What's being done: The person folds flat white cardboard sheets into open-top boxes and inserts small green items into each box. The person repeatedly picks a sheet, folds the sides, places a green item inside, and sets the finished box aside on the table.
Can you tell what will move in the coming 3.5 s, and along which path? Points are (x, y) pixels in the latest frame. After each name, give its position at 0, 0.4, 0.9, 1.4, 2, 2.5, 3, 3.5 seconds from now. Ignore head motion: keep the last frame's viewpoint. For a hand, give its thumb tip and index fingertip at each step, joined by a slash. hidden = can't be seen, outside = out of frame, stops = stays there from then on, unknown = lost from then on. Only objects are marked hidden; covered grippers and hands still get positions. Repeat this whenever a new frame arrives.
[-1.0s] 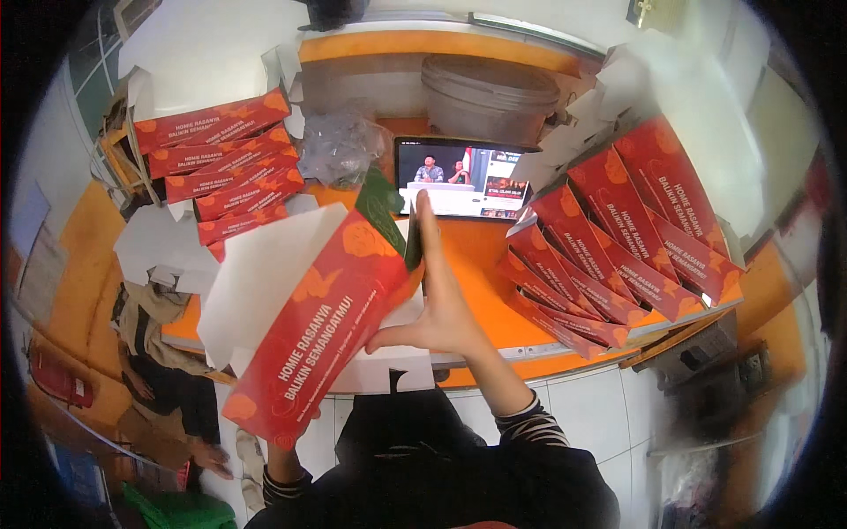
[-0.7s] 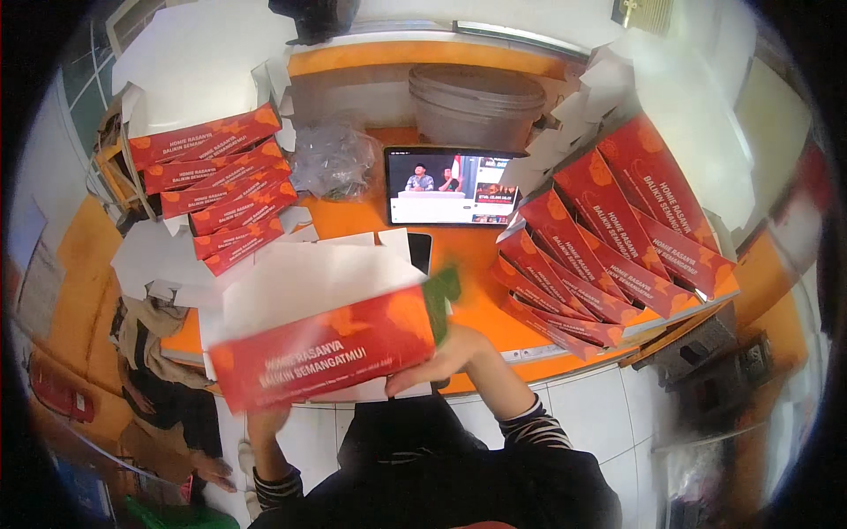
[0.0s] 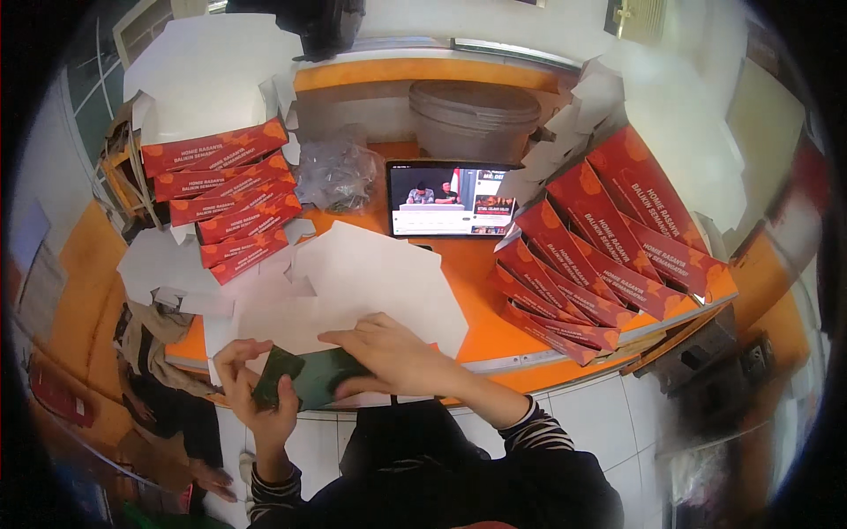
red and white cardboard box: (341, 331) (350, 335) (328, 348) (320, 372) (323, 369) (379, 479) (392, 488) (330, 448)
left hand: (292, 373)/(273, 385) (311, 373)/(297, 363) (279, 371)/(271, 392) (289, 424)/(278, 441) (367, 448)/(360, 450) (302, 433)/(319, 409) (306, 434)/(323, 421) (251, 406)/(259, 392)
right hand: (348, 384)/(326, 337) (338, 371)/(309, 336) (361, 359)/(354, 320) (332, 397)/(336, 368) (362, 418)/(396, 371) (450, 481)/(431, 436) (459, 456)/(434, 446) (382, 369)/(361, 350)

